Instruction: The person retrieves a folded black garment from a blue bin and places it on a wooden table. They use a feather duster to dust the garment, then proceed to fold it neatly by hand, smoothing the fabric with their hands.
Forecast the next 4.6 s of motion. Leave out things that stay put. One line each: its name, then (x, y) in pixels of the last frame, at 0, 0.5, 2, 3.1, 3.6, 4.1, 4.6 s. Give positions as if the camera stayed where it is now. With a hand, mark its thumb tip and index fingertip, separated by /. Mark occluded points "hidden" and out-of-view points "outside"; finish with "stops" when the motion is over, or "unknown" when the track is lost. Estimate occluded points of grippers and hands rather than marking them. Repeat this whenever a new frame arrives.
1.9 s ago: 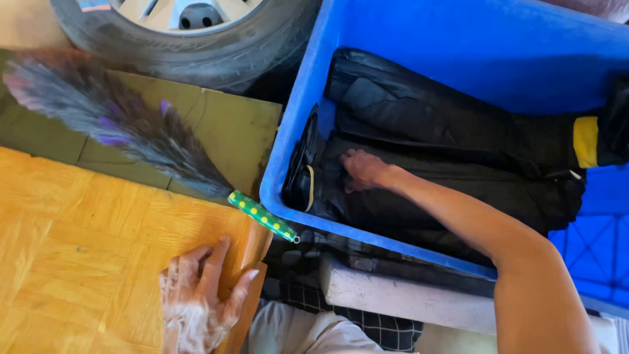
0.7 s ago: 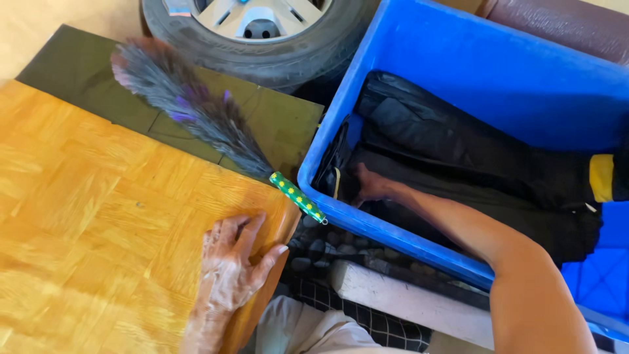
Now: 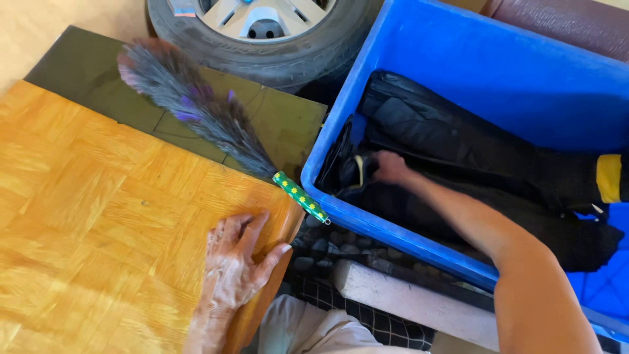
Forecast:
black garment with yellow trim: (484, 216) (461, 190) outside outside outside outside outside
feather duster with green dotted handle: (222, 130) (222, 130) (222, 130) (222, 130) (227, 135) outside (141, 230)
left hand: (287, 246)/(265, 214) (289, 253)/(260, 210) outside outside outside outside outside
right hand: (370, 181)/(371, 162) (410, 134)/(405, 118) outside outside (261, 191)/(242, 155) outside (196, 301)/(150, 266)

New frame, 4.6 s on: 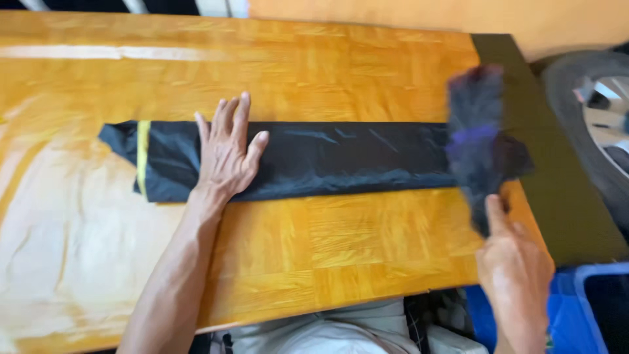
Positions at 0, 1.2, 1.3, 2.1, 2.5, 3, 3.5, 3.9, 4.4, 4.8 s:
black garment with yellow trim: (314, 159) (316, 163) (318, 161) (320, 190) (335, 188) (335, 157) (342, 175) stops
feather duster with green dotted handle: (482, 172) (377, 96) (381, 99) (379, 175) (457, 148) (376, 140) (360, 171) (569, 187) (293, 179) (353, 170)
left hand: (264, 135)/(245, 96) (258, 155)/(256, 135) (256, 155)/(257, 134) (252, 209)/(251, 217) (260, 189)/(238, 181) (270, 90)/(267, 71) (295, 135)/(281, 104) (295, 133)/(279, 85) (282, 231)/(214, 175) (273, 225)/(234, 174)
right hand: (494, 244)/(493, 198) (413, 147)/(407, 115) (417, 148)/(408, 112) (437, 222)/(429, 194) (474, 211)/(484, 185) (407, 200)/(414, 168) (408, 230)/(384, 192) (572, 246)/(583, 204) (335, 233)/(314, 199) (395, 230)/(379, 191)

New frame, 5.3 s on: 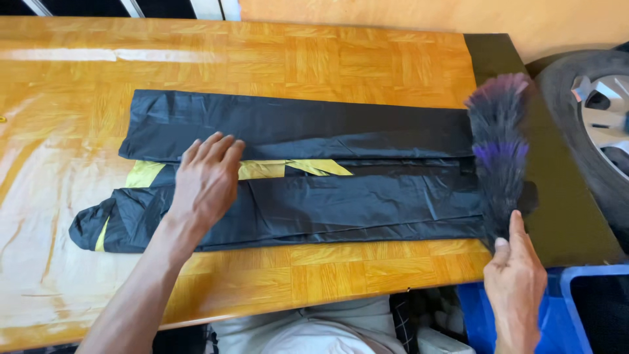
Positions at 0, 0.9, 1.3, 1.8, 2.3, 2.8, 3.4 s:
black garment with yellow trim: (310, 172) (311, 176) (308, 170) (299, 175) (291, 170) (292, 174) (298, 172)
feather duster with green dotted handle: (501, 182) (418, 199) (278, 183) (407, 170) (467, 192) (250, 204) (551, 224)
left hand: (234, 161)/(240, 144) (230, 135)/(247, 126) (241, 98)/(253, 89) (242, 102)/(247, 96) (237, 90)/(246, 86) (240, 99)/(251, 93) (239, 122)/(256, 116)
right hand: (503, 244)/(518, 214) (441, 267)/(443, 240) (345, 232)/(306, 197) (442, 233)/(428, 197) (490, 263)/(498, 232) (316, 241)/(279, 213) (550, 281)/(563, 257)

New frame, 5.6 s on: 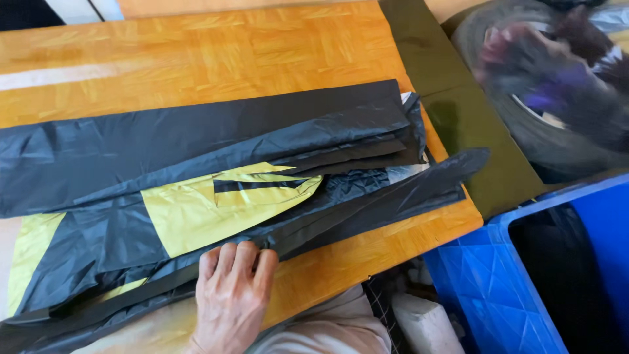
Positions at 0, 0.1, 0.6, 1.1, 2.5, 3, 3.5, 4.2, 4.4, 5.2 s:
black garment with yellow trim: (216, 197) (216, 194) (215, 192) (223, 185) (223, 185) (223, 185) (221, 180) (229, 176) (230, 175) (219, 181)
feather duster with green dotted handle: (585, 108) (515, 115) (436, 132) (467, 98) (468, 104) stops
left hand: (251, 252)/(261, 271) (247, 251)/(258, 265) (265, 221)/(246, 177) (260, 213)/(252, 170) (172, 205)/(147, 171) (101, 186)/(67, 161) outside outside outside (92, 244)/(62, 238)
right hand: (582, 167)/(578, 161) (556, 156)/(556, 149) (475, 164)/(474, 167) (476, 125)/(484, 121) (243, 201)/(242, 157) (204, 204)/(193, 164) (203, 201)/(194, 157) (204, 196)/(196, 163) stops

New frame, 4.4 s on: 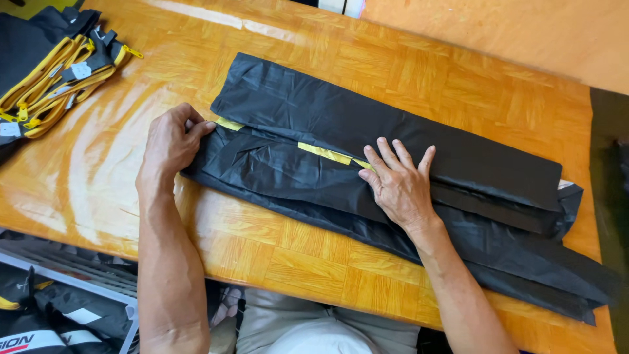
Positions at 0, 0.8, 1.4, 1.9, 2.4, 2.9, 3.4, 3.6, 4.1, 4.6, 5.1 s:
left hand: (211, 126)/(202, 125) (286, 166)/(273, 151) (320, 214)/(324, 180) (344, 225)/(359, 179) (346, 222)/(361, 177) (348, 219)/(362, 173) (344, 235)/(365, 175) (343, 237)/(364, 175) (343, 234)/(366, 175) stops
right hand: (359, 172)/(365, 148) (358, 174)/(366, 147) (354, 186)/(365, 152) (352, 198)/(368, 155) (320, 277)/(343, 230) (323, 284)/(349, 239) (398, 283)/(431, 249) (432, 290)/(462, 260) (530, 303)/(568, 296) (390, 279)/(421, 247) (366, 286)/(395, 237)

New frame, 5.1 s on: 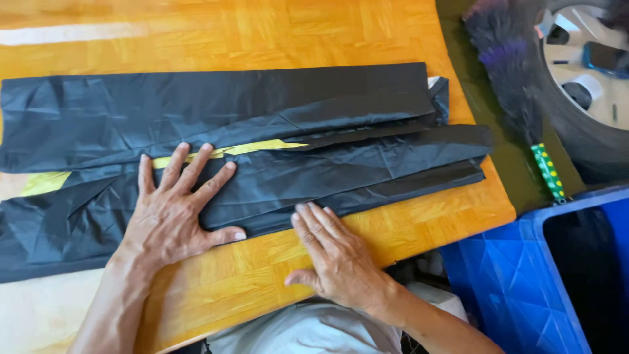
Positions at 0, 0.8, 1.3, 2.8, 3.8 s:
left hand: (244, 236)/(232, 166) (246, 238)/(235, 166) (246, 230)/(225, 159) (145, 251)/(90, 246) (8, 295)/outside
right hand: (284, 283)/(294, 216) (417, 196)/(451, 167) (241, 182)/(239, 132) (239, 183)/(239, 133) (247, 189)/(239, 144)

